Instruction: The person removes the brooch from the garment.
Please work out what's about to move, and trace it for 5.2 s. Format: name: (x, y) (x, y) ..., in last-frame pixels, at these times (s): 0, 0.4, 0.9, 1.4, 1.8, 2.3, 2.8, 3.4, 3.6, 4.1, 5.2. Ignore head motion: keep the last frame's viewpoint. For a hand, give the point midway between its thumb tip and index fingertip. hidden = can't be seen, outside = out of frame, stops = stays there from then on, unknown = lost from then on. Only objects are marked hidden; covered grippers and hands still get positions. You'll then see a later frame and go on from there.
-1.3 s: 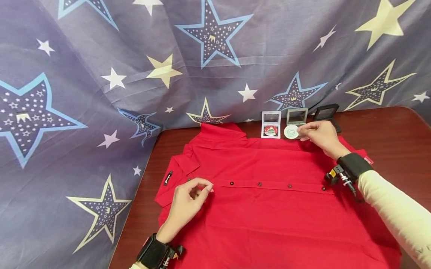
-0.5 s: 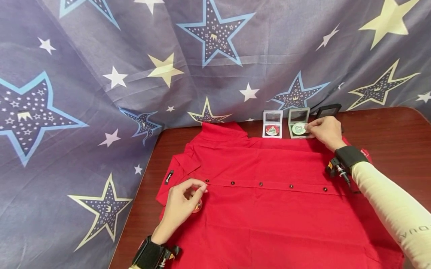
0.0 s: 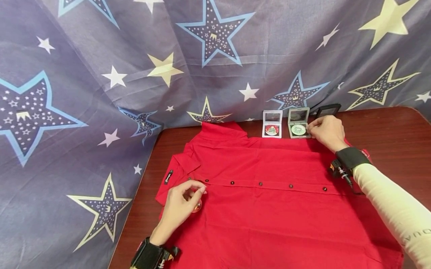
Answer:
round red and yellow brooch: (197, 205) (197, 205) (197, 205) (197, 205) (197, 205) (193, 204) (193, 205) (194, 207) (194, 208) (192, 206) (192, 214)
left hand: (197, 188) (191, 189) (185, 193) (185, 197) (184, 198) (183, 201) (181, 202) (184, 203) (185, 204) (182, 204) (180, 210)
right hand: (300, 127) (291, 128) (259, 142) (236, 162) (220, 181) (209, 193) (198, 199) (193, 204) (193, 205) (191, 202) (190, 215)

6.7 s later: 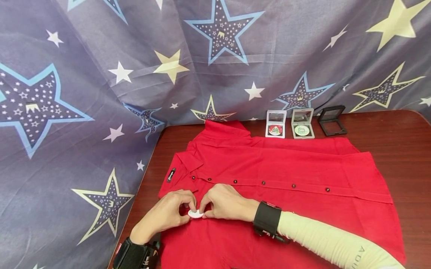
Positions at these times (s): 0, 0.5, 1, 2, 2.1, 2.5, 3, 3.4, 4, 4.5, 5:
left hand: (184, 213) (184, 214) (184, 212) (186, 212) (185, 212) (184, 209) (182, 204) (182, 206) (179, 204) stops
right hand: (194, 213) (194, 212) (194, 212) (194, 211) (193, 211) (192, 207) (194, 201) stops

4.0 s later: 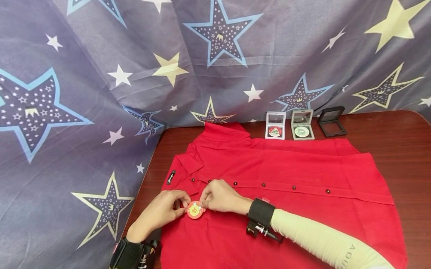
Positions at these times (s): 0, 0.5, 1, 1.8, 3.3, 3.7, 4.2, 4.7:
round red and yellow brooch: (195, 210) (194, 214) (196, 212) (214, 201) (243, 195) (243, 192) (244, 191) (246, 194)
left hand: (179, 206) (179, 206) (180, 205) (200, 203) (227, 197) (227, 193) stops
right hand: (194, 204) (195, 208) (196, 205) (212, 195) (244, 185) (246, 185) (242, 185) (241, 187)

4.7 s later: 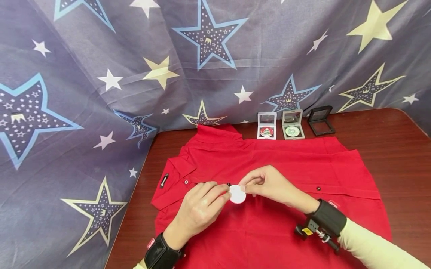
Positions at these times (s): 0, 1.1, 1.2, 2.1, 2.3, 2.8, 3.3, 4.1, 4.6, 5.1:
left hand: (219, 192) (224, 190) (225, 193) (227, 197) stops

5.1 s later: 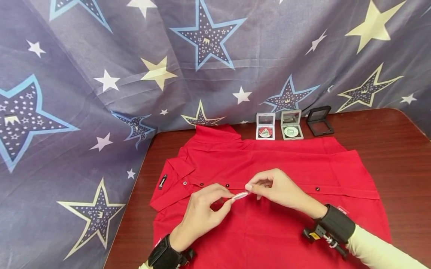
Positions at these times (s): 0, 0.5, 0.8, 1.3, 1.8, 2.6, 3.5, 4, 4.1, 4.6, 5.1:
round red and yellow brooch: (240, 196) (242, 194) (244, 195) (250, 190) (269, 172) (293, 152) (280, 159) (262, 177) (260, 179) (258, 183) (262, 197)
left hand: (225, 199) (226, 198) (227, 198) (226, 199) (219, 196) (217, 195) (243, 189) (247, 185) (246, 186) (242, 186) (244, 197)
right hand: (239, 188) (241, 190) (241, 192) (248, 186) (266, 169) (290, 151) (279, 159) (262, 176) (259, 178) (258, 186) (257, 189)

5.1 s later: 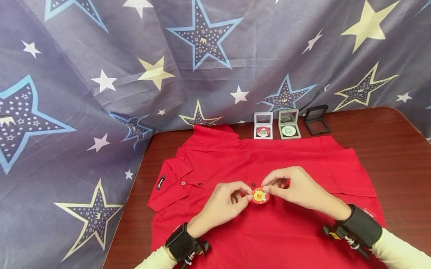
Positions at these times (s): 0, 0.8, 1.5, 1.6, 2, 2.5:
round red and yellow brooch: (260, 196) (284, 159) (324, 129) (325, 127) (319, 125) (316, 126)
left hand: (242, 196) (230, 192) (214, 196) (214, 197) (214, 199) (213, 200)
right hand: (255, 188) (282, 157) (320, 129) (321, 127) (314, 125) (315, 125)

